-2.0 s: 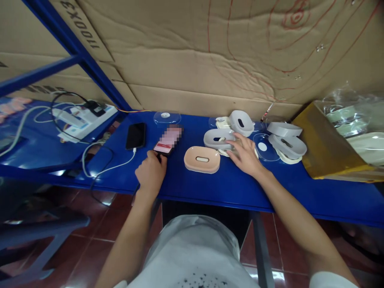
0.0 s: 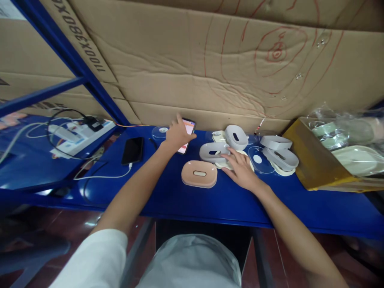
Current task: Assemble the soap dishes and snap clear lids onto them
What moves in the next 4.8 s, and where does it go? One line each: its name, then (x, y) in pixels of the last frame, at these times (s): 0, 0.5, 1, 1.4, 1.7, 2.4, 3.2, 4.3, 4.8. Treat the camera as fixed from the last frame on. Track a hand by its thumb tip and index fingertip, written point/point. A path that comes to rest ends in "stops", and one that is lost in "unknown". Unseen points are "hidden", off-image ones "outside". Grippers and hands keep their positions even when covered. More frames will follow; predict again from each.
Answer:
phone with pink screen: (186, 134) (187, 118) (187, 116) stops
pink soap dish: (199, 174) (199, 174) (199, 174) (199, 174) (192, 161) (191, 176) (192, 175) (190, 172) (188, 176)
grey slotted soap dish insert: (215, 152) (214, 152) (214, 154) (221, 152) (213, 150) (187, 147) stops
clear lid with sticker: (214, 136) (214, 136) (214, 136) (214, 136) (214, 136) (214, 136) (215, 135) (193, 173) (192, 177)
left hand: (193, 136)/(178, 115) (194, 118)/(175, 96) (195, 115)/(177, 96) (193, 191)/(204, 170) (187, 174)/(193, 157) (180, 191)/(190, 176) (182, 193)/(193, 176) (185, 193)/(194, 162) (185, 196)/(196, 161)
right hand: (223, 167)/(221, 156) (224, 167)/(220, 155) (224, 165)/(221, 158) (229, 160)/(228, 157) (218, 157)/(219, 155) (223, 161)/(220, 153) (215, 144)/(214, 130) (187, 192)/(190, 161) (188, 192)/(188, 163)

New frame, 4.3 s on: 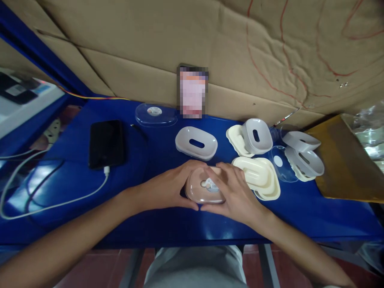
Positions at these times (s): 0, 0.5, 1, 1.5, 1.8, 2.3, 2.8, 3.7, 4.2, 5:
pink soap dish: (205, 186) (204, 191) (204, 190) (203, 191) (203, 190) (202, 187) (204, 183) (202, 186) (200, 186) (161, 172)
cream soap dish base: (251, 171) (251, 171) (251, 171) (251, 171) (251, 171) (251, 171) (251, 171) (251, 171) (251, 171) (231, 189)
clear lid with sticker: (208, 184) (206, 189) (205, 188) (204, 190) (204, 188) (204, 186) (206, 183) (201, 185) (199, 185) (160, 171)
left hand: (200, 213)/(208, 167) (198, 215)/(213, 168) (201, 212)/(211, 165) (199, 216)/(211, 164) (198, 210)/(212, 166) (201, 214)/(213, 171) (194, 207)/(210, 171) (196, 207)/(215, 175) (188, 201)/(206, 176) (197, 158)/(206, 152)
right hand: (201, 210)/(204, 168) (202, 209)/(202, 173) (199, 212)/(200, 173) (199, 217)/(199, 176) (199, 208)/(199, 174) (204, 205)/(204, 171) (215, 208)/(207, 177) (213, 209)/(205, 181) (211, 213)/(203, 177) (237, 214)/(228, 200)

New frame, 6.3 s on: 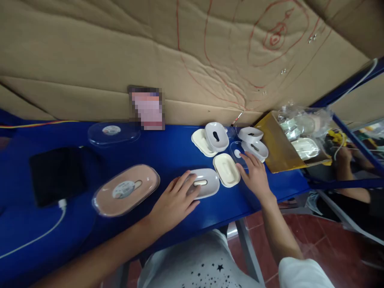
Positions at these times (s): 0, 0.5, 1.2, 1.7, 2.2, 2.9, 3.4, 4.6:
grey slotted soap dish insert: (201, 183) (199, 178) (199, 178) (195, 182) (185, 165) (163, 158) (156, 156) (156, 156)
grey slotted soap dish insert: (217, 136) (217, 136) (217, 136) (217, 136) (217, 136) (217, 136) (221, 138) (201, 173)
cream soap dish base: (226, 170) (226, 170) (226, 170) (226, 170) (226, 165) (221, 168) (204, 178) (203, 185)
clear lid with sticker: (238, 152) (236, 168) (199, 179) (197, 182) (183, 164) (162, 156) (155, 154) (155, 154)
left hand: (196, 197)/(200, 188) (191, 196)/(193, 169) (194, 195)/(189, 161) (191, 196)/(188, 165) (180, 181)/(189, 168) (163, 167)/(163, 152) (196, 191)/(199, 185) (193, 188)/(194, 180)
right hand: (237, 166)/(237, 156) (251, 158)/(244, 163) (210, 191)/(204, 170) (205, 199)/(200, 176) (220, 182)/(218, 161) (221, 183)/(215, 172) (219, 154)/(217, 144) (227, 145)/(221, 133)

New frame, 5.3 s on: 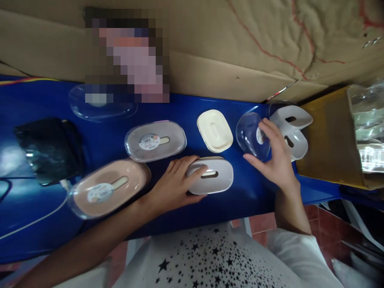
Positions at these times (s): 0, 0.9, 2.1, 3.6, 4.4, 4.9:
grey slotted soap dish insert: (210, 175) (210, 173) (214, 184) (212, 179) (210, 172) (208, 170)
clear lid with sticker: (254, 136) (224, 158) (249, 146) stops
left hand: (201, 191)/(206, 169) (208, 192)/(206, 163) (197, 200)/(210, 184) (197, 196)/(207, 175) (192, 187)/(206, 165) (197, 186)/(204, 165)
right hand: (244, 155)/(259, 123) (225, 176)/(222, 150) (225, 199)/(215, 170) (222, 194)/(211, 167) (222, 180)/(203, 177) (245, 163)/(250, 134)

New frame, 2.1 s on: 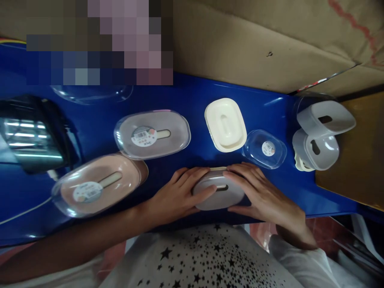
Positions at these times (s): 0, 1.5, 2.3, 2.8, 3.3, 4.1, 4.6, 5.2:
grey slotted soap dish insert: (218, 189) (217, 183) (216, 174) (214, 172) (216, 177) (218, 180) (243, 101) (243, 101)
grey slotted soap dish insert: (318, 148) (318, 148) (318, 148) (318, 148) (318, 148) (318, 148) (322, 149) (248, 167)
cream soap dish base: (226, 125) (226, 125) (226, 125) (226, 125) (226, 125) (242, 131) (244, 166) (217, 170)
clear lid with sticker: (265, 149) (265, 149) (265, 149) (262, 151) (216, 179) (218, 181) (246, 96) (246, 96)
left hand: (198, 200)/(214, 189) (198, 197)/(212, 179) (193, 187)/(212, 168) (199, 188)/(209, 169) (202, 194)/(207, 164) (204, 197)/(207, 186) (229, 175)/(249, 168) (208, 184)/(212, 173)
right hand: (229, 205)/(222, 173) (226, 200)/(218, 172) (227, 183)/(207, 181) (256, 168)/(270, 135) (221, 195)/(211, 178) (245, 162)/(240, 149) (291, 173)/(295, 157) (246, 187)/(241, 179)

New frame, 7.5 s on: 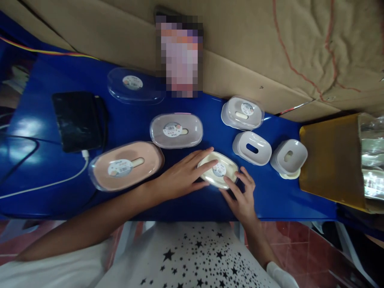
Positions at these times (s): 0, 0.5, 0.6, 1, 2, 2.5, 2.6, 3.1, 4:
grey slotted soap dish insert: (252, 148) (252, 148) (252, 148) (252, 148) (250, 193) (224, 179) (221, 177) (217, 170) (218, 166)
cream soap dish base: (218, 170) (216, 169) (217, 169) (215, 170) (219, 165) (209, 167) hidden hidden hidden
clear lid with sticker: (219, 169) (217, 168) (218, 167) (239, 144) (239, 144) (239, 144) (239, 144) (239, 144) (218, 165)
left hand: (206, 180)/(218, 163) (204, 180)/(215, 162) (204, 180)/(216, 162) (201, 181)/(213, 161) (206, 174)/(205, 170) (205, 184)/(218, 165) (203, 186)/(219, 167) (204, 180)/(216, 160) (207, 181)/(216, 151)
right hand: (225, 188)/(225, 179) (222, 188)/(220, 177) (222, 188)/(220, 176) (233, 180)/(235, 164) (246, 209)/(245, 203) (223, 196)/(220, 189) (218, 194)/(213, 186) (233, 180)/(231, 165) (225, 182)/(224, 169)

